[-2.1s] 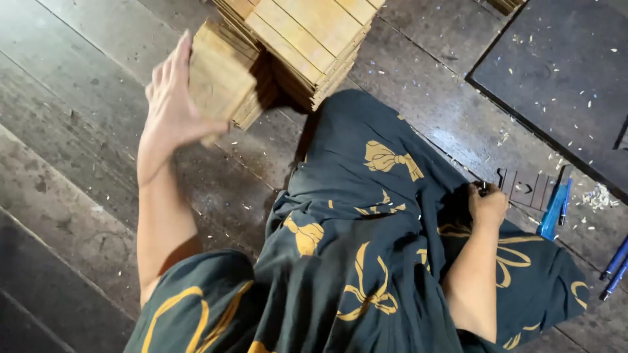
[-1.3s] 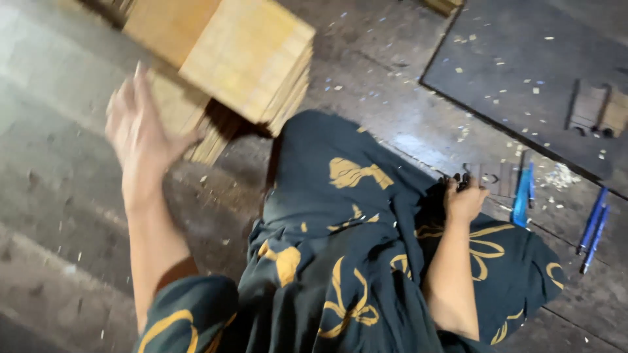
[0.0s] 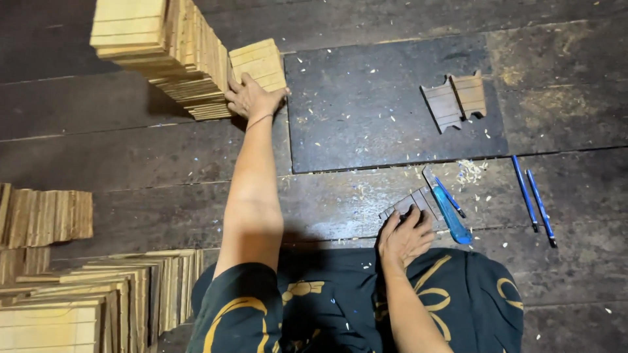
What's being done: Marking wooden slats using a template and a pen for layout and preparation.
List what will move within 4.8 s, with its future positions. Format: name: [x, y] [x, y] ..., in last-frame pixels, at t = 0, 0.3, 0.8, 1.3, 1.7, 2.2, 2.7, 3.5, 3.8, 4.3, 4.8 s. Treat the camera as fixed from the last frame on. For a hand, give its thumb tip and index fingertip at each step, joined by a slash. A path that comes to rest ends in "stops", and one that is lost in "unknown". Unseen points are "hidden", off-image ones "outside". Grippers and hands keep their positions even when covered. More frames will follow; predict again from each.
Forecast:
thin scored wooden slat: [258, 67] [262, 62] [278, 100] [306, 205] [307, 206] [301, 200] [301, 198] [296, 200] stops
brown template with a center cutout: [411, 211] [411, 211] [411, 211] [411, 211] [403, 208] [400, 206] [388, 207] [311, 200] stops
left hand: [284, 90]/[249, 79] [299, 73]/[249, 60] [301, 124]/[261, 92] [333, 232]/[300, 197] [314, 238]/[302, 200] [319, 230]/[301, 193] [301, 210]/[288, 185] [307, 229]/[290, 192] [309, 229]/[291, 192] [312, 223]/[290, 189] [317, 226]/[303, 193]
right hand: [396, 213]/[414, 206] [396, 212]/[414, 206] [395, 209]/[414, 204] [383, 208]/[404, 202] [380, 225]/[407, 205] [372, 208]/[414, 206] [369, 220]/[407, 205] [314, 232]/[328, 212] [318, 227]/[328, 209] [346, 208]/[353, 207] [357, 190]/[354, 195]

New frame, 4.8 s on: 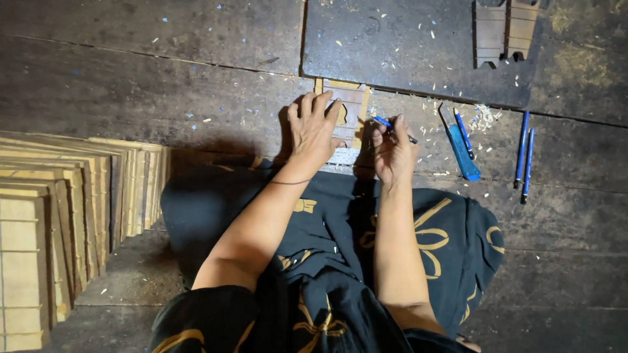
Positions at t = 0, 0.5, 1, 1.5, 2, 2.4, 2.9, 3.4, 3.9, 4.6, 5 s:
short blue pen: [392, 128] [381, 102] [385, 96] [386, 143] [388, 107] [360, 169] hidden hidden hidden hidden [374, 122]
left hand: [342, 144]/[339, 101] [344, 144]/[340, 104] [347, 140]/[343, 102] [342, 138]/[340, 102] [347, 144]/[348, 106] [348, 136]/[346, 105] [331, 98]/[341, 41] [328, 91]/[356, 9] [335, 97]/[358, 6] [333, 93]/[356, 5] [325, 97]/[328, 96]
right hand: [402, 117]/[395, 122] [380, 99]/[386, 95] [380, 97]/[382, 93] [377, 143]/[378, 143] [377, 105]/[379, 105] [353, 168]/[353, 163] [318, 134]/[320, 116] [313, 113]/[313, 93] [315, 164]/[317, 144] [309, 160]/[313, 142] [369, 123]/[372, 120]

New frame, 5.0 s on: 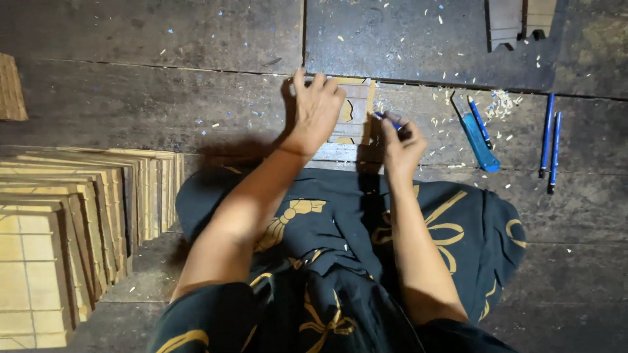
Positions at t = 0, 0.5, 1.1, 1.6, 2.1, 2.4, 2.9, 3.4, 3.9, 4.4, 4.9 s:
short blue pen: [390, 121] [348, 91] [347, 78] [365, 76] [360, 104] [356, 120] [350, 118] [353, 117] [351, 125] [352, 122] [349, 111]
left hand: [337, 98]/[340, 97] [331, 138]/[334, 105] [330, 136]/[332, 111] [330, 135]/[333, 105] [328, 134]/[333, 107] stops
right hand: [384, 122]/[387, 119] [343, 92]/[346, 88] [342, 82]/[342, 78] [372, 77]/[365, 76] [369, 94]/[367, 93] [353, 121]/[353, 118] [346, 120]/[344, 118] [350, 118]/[349, 118] [347, 127]/[349, 127] [348, 128]/[348, 123] [341, 127]/[340, 118]

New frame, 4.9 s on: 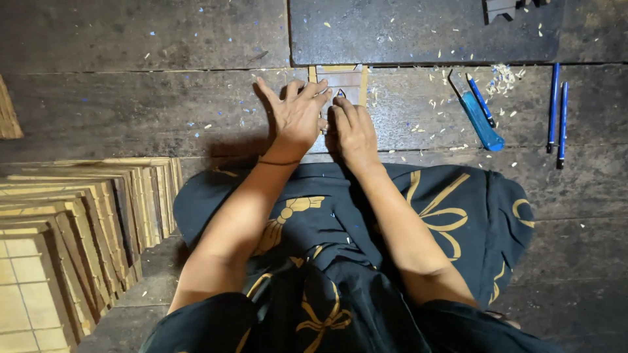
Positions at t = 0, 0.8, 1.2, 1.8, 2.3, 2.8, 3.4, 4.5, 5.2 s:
thin scored wooden slat: [338, 99] [347, 98] [345, 100] [334, 99] [333, 99] [334, 101] [333, 98] [363, 77] [527, 170]
brown template with a center cutout: [339, 97] [350, 96] [347, 98] [336, 100] [335, 100] [335, 100] [335, 97] outside outside
left hand: [319, 120]/[328, 94] [326, 101]/[333, 99] [322, 104]/[331, 102] [337, 110]/[323, 94] [333, 117]/[326, 92] [326, 118]/[325, 89] [324, 113]/[325, 83] [328, 85]/[340, 62] [569, 143]/[552, 115]
right hand: [333, 114]/[331, 104] [322, 108]/[324, 108] [325, 107]/[326, 105] [347, 89]/[349, 90] [345, 88]/[348, 87] [345, 84]/[352, 89] [333, 143]/[332, 136] [466, 155]/[473, 133] outside/[624, 209]

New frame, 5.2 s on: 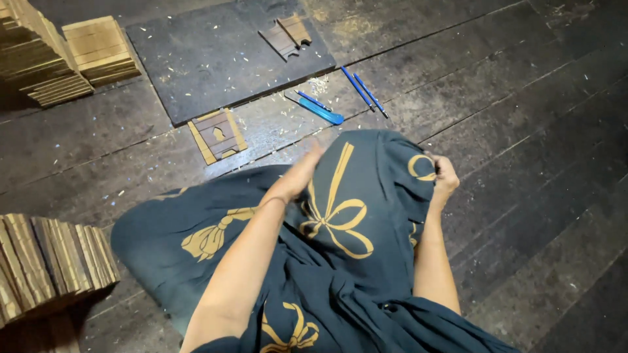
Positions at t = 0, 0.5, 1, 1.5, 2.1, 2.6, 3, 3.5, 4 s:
thin scored wooden slat: [217, 135] [217, 135] [217, 135] [217, 135] [217, 135] [217, 135] [195, 192] [196, 187] outside
brown template with a center cutout: [218, 134] [218, 134] [218, 134] [218, 134] [218, 134] [218, 134] [244, 172] [286, 158] [290, 153]
left hand: [322, 147]/[326, 143] [348, 175]/[362, 178] [347, 200]/[323, 176] [302, 222]/[300, 220] [292, 228]/[294, 219] [239, 218]/[239, 206] [235, 209]/[225, 198] [251, 186]/[200, 177] outside/[122, 319]
right hand: [423, 156]/[423, 160] [422, 150]/[422, 152] [424, 155]/[422, 154] [424, 163]/[420, 159] [506, 156]/[582, 192] [260, 192]/[265, 173] [246, 191]/[259, 164] [276, 173]/[293, 158] [275, 168]/[289, 153]

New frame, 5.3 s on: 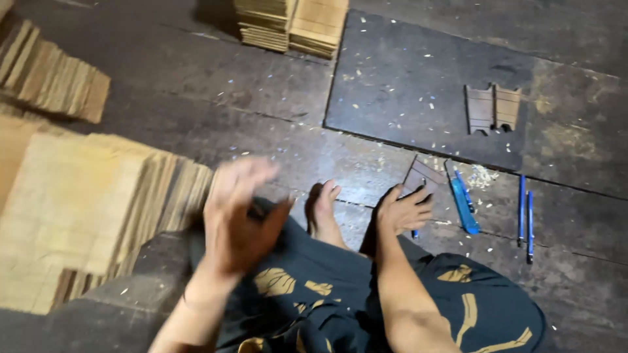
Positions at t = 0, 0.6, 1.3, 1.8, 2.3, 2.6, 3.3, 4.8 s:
brown template with a center cutout: [422, 181] [422, 181] [422, 181] [422, 181] [422, 181] [422, 181] [422, 181] [422, 195]
short stack of wooden slats: [317, 26] [322, 16] [312, 14] [331, 9] [329, 28] [321, 43] [319, 73] [317, 92]
thin scored wooden slat: [320, 17] [320, 17] [320, 17] [320, 17] [335, 17] [328, 33] [325, 67] [360, 166]
left hand: [288, 203]/[275, 168] [320, 22]/[296, 40] [308, 26]/[296, 44] outside outside outside/[321, 14] [339, 88]/[319, 41] [354, 194]/[354, 169]
right hand: [400, 187]/[427, 189] [403, 180]/[428, 181] [397, 183]/[423, 182] [402, 187]/[429, 186] [402, 188]/[429, 186] [403, 188]/[430, 186] [409, 190]/[437, 188] [405, 205]/[439, 198]

